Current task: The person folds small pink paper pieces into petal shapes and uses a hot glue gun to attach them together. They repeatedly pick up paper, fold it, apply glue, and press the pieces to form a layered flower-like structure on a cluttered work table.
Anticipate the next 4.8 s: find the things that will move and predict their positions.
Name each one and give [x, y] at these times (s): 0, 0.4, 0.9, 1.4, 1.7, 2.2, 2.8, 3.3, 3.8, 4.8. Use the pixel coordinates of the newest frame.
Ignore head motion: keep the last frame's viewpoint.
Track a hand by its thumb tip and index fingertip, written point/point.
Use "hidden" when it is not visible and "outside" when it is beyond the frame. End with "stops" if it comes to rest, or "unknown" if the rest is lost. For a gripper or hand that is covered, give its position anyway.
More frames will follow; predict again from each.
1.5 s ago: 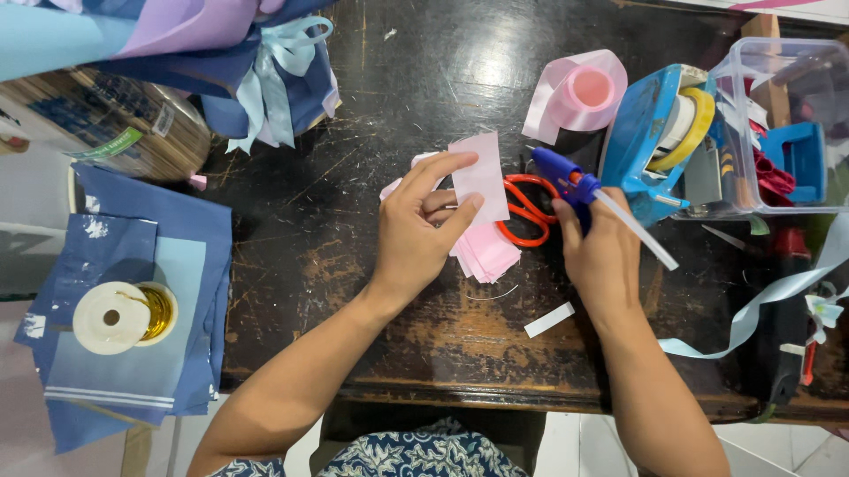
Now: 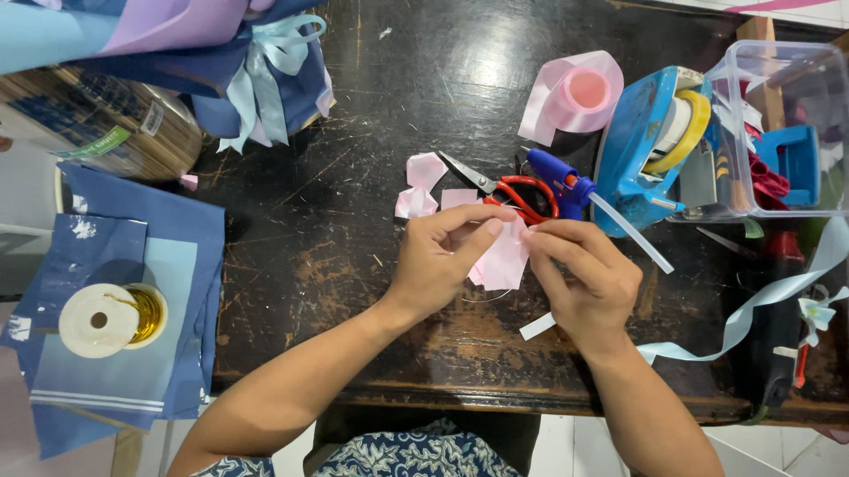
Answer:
pink satin ribbon piece: [504, 249] [506, 248] [511, 251] [513, 249] [504, 257] [502, 258] [511, 225] [525, 220] [536, 217] [543, 231]
left hand: [500, 223]/[511, 209] [516, 242]/[517, 214] [514, 248]/[519, 219] [516, 250]/[508, 214] [508, 245]/[499, 209] [513, 239]/[513, 223] [511, 226]/[509, 201] [516, 241]/[515, 211] [516, 253]/[512, 211] [515, 257]/[512, 218]
right hand: [527, 240]/[525, 237] [529, 246]/[516, 241] [521, 240]/[528, 231] [521, 242]/[526, 233] [521, 243]/[522, 241] [517, 245]/[524, 232] [525, 245]/[525, 240] [520, 248]/[528, 243] [532, 241]/[548, 240] [517, 243]/[519, 240]

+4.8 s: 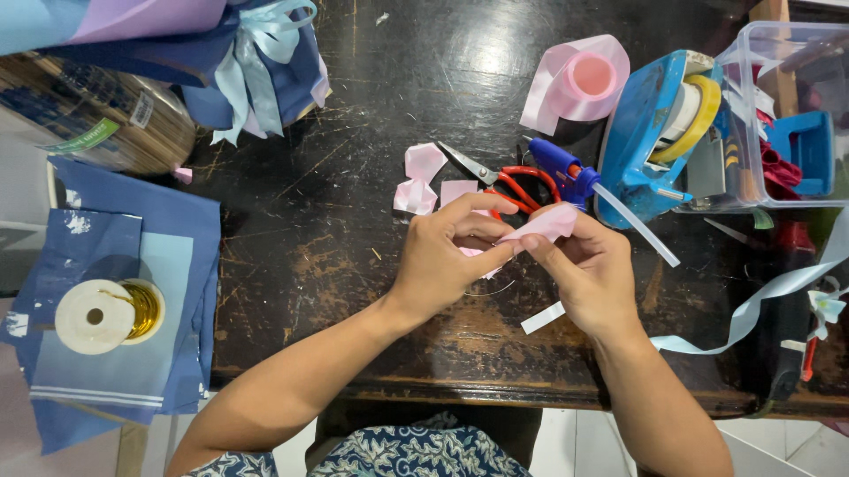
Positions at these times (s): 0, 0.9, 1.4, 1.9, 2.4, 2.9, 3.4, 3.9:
pink satin ribbon piece: [545, 224] [475, 176] [479, 196] [477, 196] [486, 200] [486, 201] [487, 201] [475, 177]
blue hot glue gun: [564, 170] [565, 172] [624, 165] [603, 203] [579, 219] stops
left hand: [515, 250]/[513, 210] [454, 180]/[454, 171] [465, 191]/[447, 149] [464, 190]/[470, 169] [477, 198]/[482, 175] [478, 200]/[483, 177] [481, 200]/[484, 177] [472, 202]/[463, 156]
right hand: [518, 236]/[520, 233] [564, 213]/[600, 233] [583, 201]/[599, 178] [573, 218]/[567, 214] [550, 233]/[564, 250] [548, 231]/[563, 262] stops

